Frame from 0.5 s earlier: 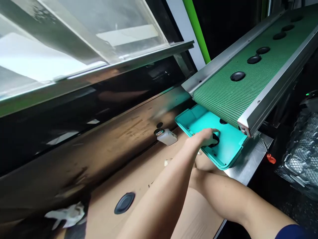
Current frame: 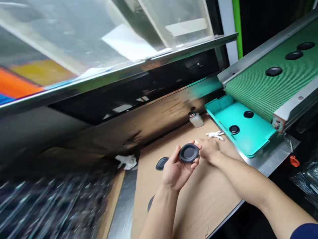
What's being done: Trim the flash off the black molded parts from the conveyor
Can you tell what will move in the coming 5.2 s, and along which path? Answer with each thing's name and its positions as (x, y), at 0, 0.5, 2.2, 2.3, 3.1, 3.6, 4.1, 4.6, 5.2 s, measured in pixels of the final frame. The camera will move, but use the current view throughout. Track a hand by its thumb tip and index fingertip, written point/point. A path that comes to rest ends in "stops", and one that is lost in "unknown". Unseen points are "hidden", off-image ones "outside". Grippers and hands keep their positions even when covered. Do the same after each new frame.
black oval molded cap: (189, 153) (171, 169) (187, 173) (188, 173) (193, 176) (175, 168) (174, 166) (179, 165) (171, 166)
small white wiping cloth: (215, 135) (215, 135) (167, 177) (169, 176) (167, 166) (165, 160) (142, 189) (161, 173) (185, 152)
left hand: (182, 145)/(194, 141) (158, 164)/(166, 162) (177, 159)/(188, 168) (177, 159)/(190, 168) (181, 158)/(197, 170) (168, 164)/(181, 157) (166, 163)/(175, 158) (169, 161)/(174, 160) (156, 167)/(165, 163)

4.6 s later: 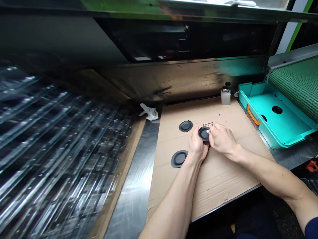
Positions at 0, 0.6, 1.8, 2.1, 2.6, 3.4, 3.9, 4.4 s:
black oval molded cap: (204, 133) (197, 131) (201, 135) (202, 134) (193, 129) (203, 131) stops
cream half-round sponge: (214, 145) (214, 145) (214, 145) (214, 145) (214, 135) (212, 120) (203, 128) (209, 128)
small white wiping cloth: (208, 131) (220, 123) (199, 137) (207, 128) (238, 129) stops
left hand: (198, 127)/(205, 126) (186, 127)/(198, 126) (188, 125)/(204, 130) (189, 124)/(205, 128) (180, 123)/(194, 122) (194, 127)/(201, 121) (198, 127)/(207, 121) (197, 128)/(205, 121)
right hand: (210, 132)/(208, 131) (222, 123)/(222, 125) (203, 137)/(203, 139) (209, 128)/(208, 130) (215, 142)/(210, 135) (207, 126)/(208, 117) (202, 130)/(203, 126) (207, 127)/(210, 124)

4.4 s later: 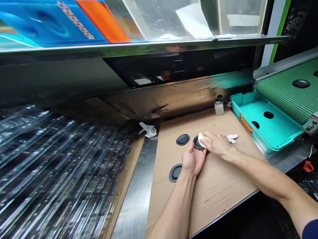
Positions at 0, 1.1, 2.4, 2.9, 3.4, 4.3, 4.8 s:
black oval molded cap: (199, 143) (187, 143) (228, 159) (222, 166) (184, 137) (171, 180) hidden
cream half-round sponge: (203, 139) (209, 148) stops
small white wiping cloth: (232, 138) (232, 137) (219, 132) (220, 132) (223, 130) hidden hidden
left hand: (193, 140)/(200, 133) (180, 141)/(188, 134) (234, 155)/(231, 160) (227, 171)/(226, 159) (191, 140)/(183, 138) (179, 180)/(178, 166) (257, 134)/(256, 123)
right hand: (202, 139)/(205, 135) (209, 132)/(212, 137) (220, 131)/(221, 131) (220, 130)/(221, 131) (219, 132)/(219, 131) (217, 133)/(218, 132) unknown

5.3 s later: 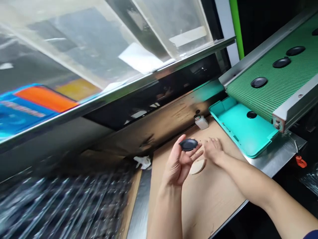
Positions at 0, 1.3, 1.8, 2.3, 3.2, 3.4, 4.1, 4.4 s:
black oval molded cap: (189, 144) hidden (172, 164) (176, 168) (178, 163) (180, 162) (176, 167) (175, 168)
cream half-round sponge: (197, 167) (177, 162) (185, 159) (191, 154) (179, 165) (179, 167) (187, 154) (192, 159)
small white wiping cloth: hidden (200, 155) (200, 155) (200, 155) (200, 155) (200, 155) (200, 155) (197, 149)
left hand: (181, 143)/(188, 136) (178, 161)/(185, 154) (181, 168)/(183, 154) (178, 164)/(171, 164) (178, 162)/(184, 155) (178, 162)/(185, 153) (169, 164)/(178, 158) (168, 168)/(175, 159)

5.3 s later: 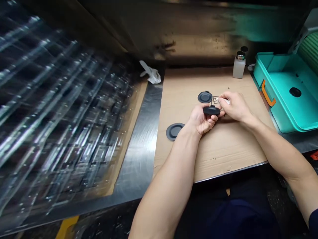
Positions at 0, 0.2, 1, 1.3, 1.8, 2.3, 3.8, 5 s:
black oval molded cap: (211, 111) (213, 112) (218, 117) (214, 114) (214, 107) (225, 116) (212, 106) (215, 105)
cream half-round sponge: (225, 104) (225, 104) (225, 104) (225, 104) (225, 104) (225, 104) (225, 104) (223, 96)
small white wiping cloth: (226, 101) (222, 105) (217, 107) (223, 103) (233, 88) (243, 54) hidden (258, 105)
left hand: (210, 105)/(219, 106) (211, 104)/(220, 105) (218, 105)/(226, 109) (213, 104)/(223, 107) (210, 101)/(222, 104) (223, 99)/(230, 111) (205, 93)/(220, 99) (209, 98)/(221, 95)
right hand: (219, 99)/(218, 102) (217, 104)/(215, 107) (221, 109)/(222, 112) (221, 101)/(222, 105) (227, 86)/(226, 89) (243, 49)/(246, 46) (233, 98)/(234, 96) (215, 104)/(217, 96)

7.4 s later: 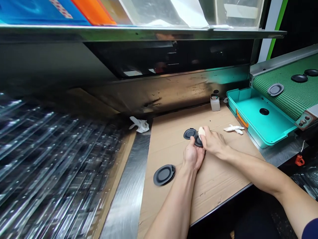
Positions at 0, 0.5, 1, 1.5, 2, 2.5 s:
black oval molded cap: (199, 141) (193, 139) (198, 139) (197, 139) (200, 139) (195, 140)
cream half-round sponge: (202, 133) (208, 142) (208, 142) (208, 142) (208, 142) (196, 141)
small white wiping cloth: (235, 129) (221, 122) (196, 137) (195, 139) (218, 124) (229, 128)
left hand: (193, 137)/(201, 131) (182, 136)/(193, 130) (190, 135)/(199, 130) (192, 136)/(200, 133) (190, 135)/(201, 132) (185, 136)/(195, 131)
right hand: (201, 139)/(201, 133) (220, 126)/(223, 127) (199, 139)/(198, 141) (199, 140)/(198, 143) (217, 124)/(216, 125) (210, 141)/(210, 132)

